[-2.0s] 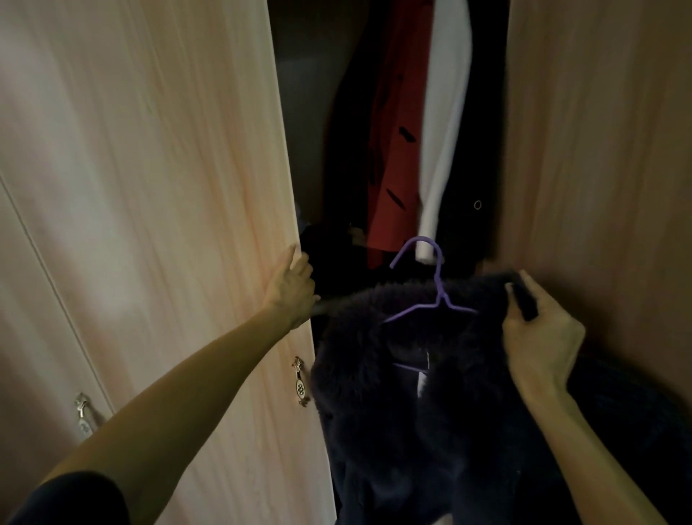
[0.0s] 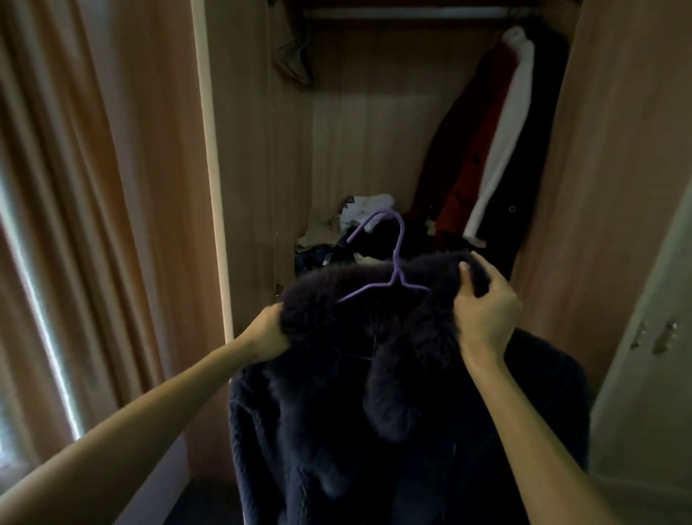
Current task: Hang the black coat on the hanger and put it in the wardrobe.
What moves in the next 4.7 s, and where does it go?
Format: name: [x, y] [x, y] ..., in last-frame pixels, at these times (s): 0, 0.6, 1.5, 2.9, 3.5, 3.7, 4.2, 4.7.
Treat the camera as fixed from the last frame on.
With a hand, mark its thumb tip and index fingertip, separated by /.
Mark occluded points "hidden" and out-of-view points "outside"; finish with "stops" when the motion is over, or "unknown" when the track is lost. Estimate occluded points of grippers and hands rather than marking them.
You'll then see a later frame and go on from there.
black coat with fur collar: [405, 422] [327, 363] [376, 256] [428, 122] [456, 98] [456, 94] [466, 108] [457, 132]
purple hanger: [396, 278] [345, 231] [390, 165] [433, 42] [459, 36] [465, 32] [474, 41] [461, 43]
left hand: [306, 322]/[302, 320] [299, 261]/[296, 262] [351, 193]/[350, 196] [406, 64]/[408, 49] [428, 67]/[435, 55] [428, 75]/[436, 64] [421, 94]/[426, 91] [407, 112]/[414, 108]
right hand: [466, 265]/[472, 254] [382, 278]/[390, 226] [427, 198]/[427, 193] [462, 62]/[465, 58] [490, 41]/[488, 41] [497, 35]/[495, 32] [490, 53]/[491, 55] [444, 69]/[457, 52]

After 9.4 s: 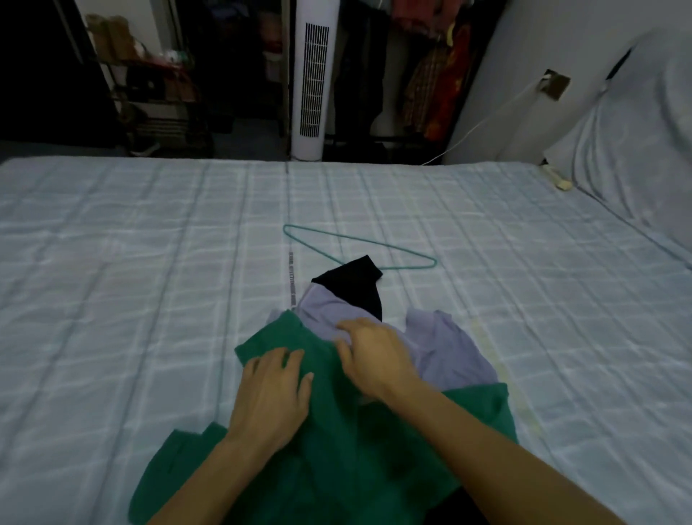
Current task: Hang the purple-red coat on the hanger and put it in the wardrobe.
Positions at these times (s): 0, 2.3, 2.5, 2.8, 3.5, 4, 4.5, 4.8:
teal hanger: [360, 249] outside outside outside hidden hidden hidden hidden
left hand: [307, 374]/[297, 364] outside outside outside unknown
right hand: [339, 332]/[339, 324] outside outside outside unknown

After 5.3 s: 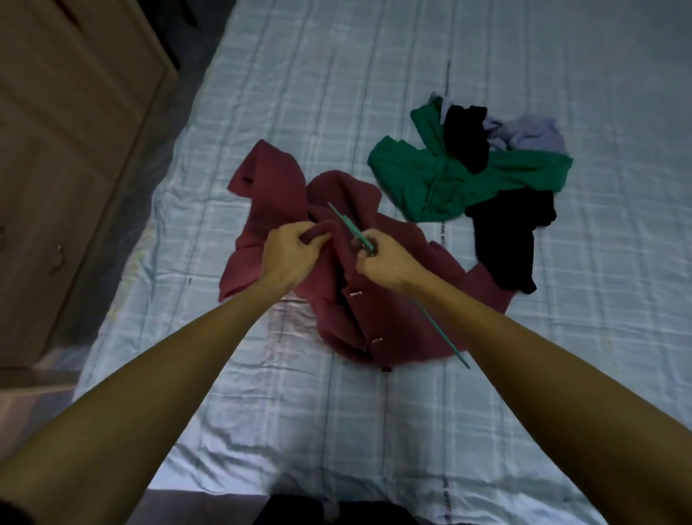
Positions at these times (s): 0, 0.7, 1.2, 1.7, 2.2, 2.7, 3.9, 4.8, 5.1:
purple-red coat: [341, 271] [365, 234] [375, 126] [351, 100] [324, 197] [308, 237] [320, 255] [258, 228] [232, 207]
teal hanger: [373, 254] [455, 47] outside outside outside [603, 169] [423, 189] [324, 128] [275, 69]
left hand: [330, 233]/[327, 236] [350, 90]/[337, 106] outside outside outside outside [455, 17]/[422, 54] outside/[210, 20] outside
right hand: [353, 257]/[352, 248] [408, 106]/[398, 99] unknown

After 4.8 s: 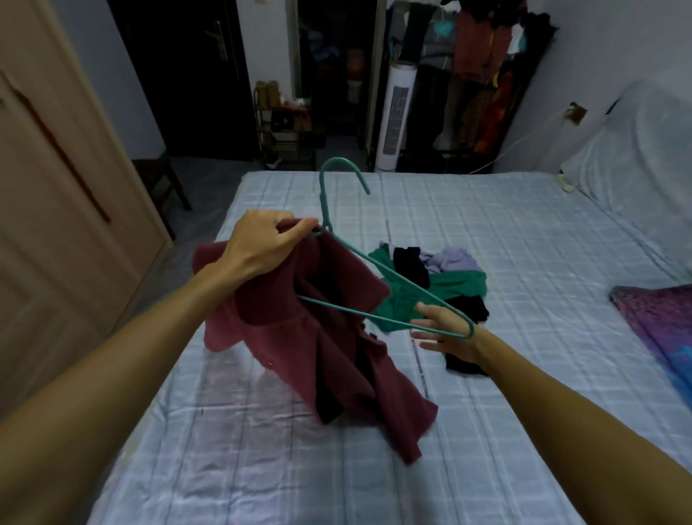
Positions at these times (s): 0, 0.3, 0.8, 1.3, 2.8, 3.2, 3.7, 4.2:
purple-red coat: [308, 330] [293, 320] [284, 321] [325, 325] [420, 269] [448, 246] [413, 266] [328, 276]
teal hanger: [346, 276] [336, 260] [293, 238] [325, 237] outside outside outside outside
left hand: [313, 217]/[292, 240] [294, 187]/[298, 202] [251, 189]/[238, 206] [279, 209]/[270, 197] [313, 60]/[336, 49] [376, 78]/[369, 90] [365, 105]/[362, 112] [165, 42]/[182, 64]
right hand: [414, 306]/[412, 311] [346, 311]/[370, 277] [377, 264]/[374, 262] [431, 200]/[432, 215] [515, 120]/[514, 120] [556, 90]/[550, 84] [495, 118]/[494, 108] [394, 29]/outside

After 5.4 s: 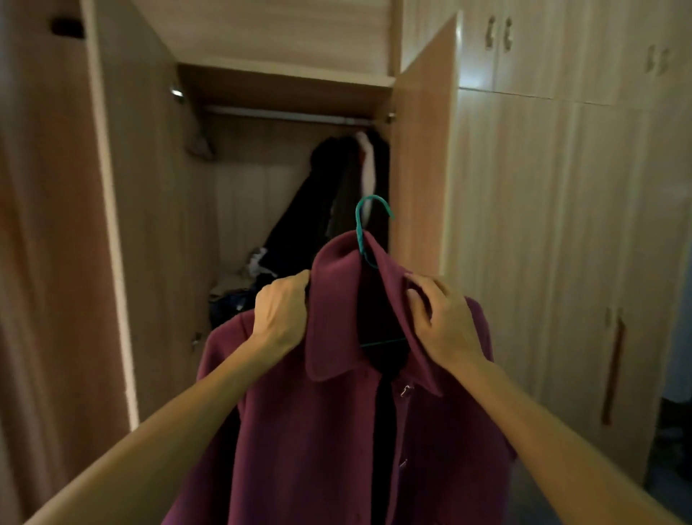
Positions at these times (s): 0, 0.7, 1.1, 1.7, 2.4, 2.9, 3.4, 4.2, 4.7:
purple-red coat: [346, 411] [279, 285] [282, 239] [278, 211] [307, 177] [310, 173] [317, 186] [332, 210] [341, 224]
teal hanger: [361, 238] [271, 166] [281, 132] [291, 128] [325, 124] [336, 125] [333, 133] hidden hidden
left hand: [300, 283]/[308, 288] [236, 185]/[239, 194] [264, 147]/[262, 153] [280, 138]/[275, 138] [314, 128]/[314, 130] [330, 130]/[327, 131] [332, 142]/[330, 142] [334, 218]/[338, 215] [310, 229]/[293, 221]
right hand: [412, 290]/[406, 276] [323, 227]/[320, 217] [319, 199]/[316, 190] [306, 171]/[305, 163] [332, 152]/[329, 147] [335, 154]/[333, 150] [337, 154]/[334, 152] [293, 191]/[297, 196] [314, 206]/[315, 201]

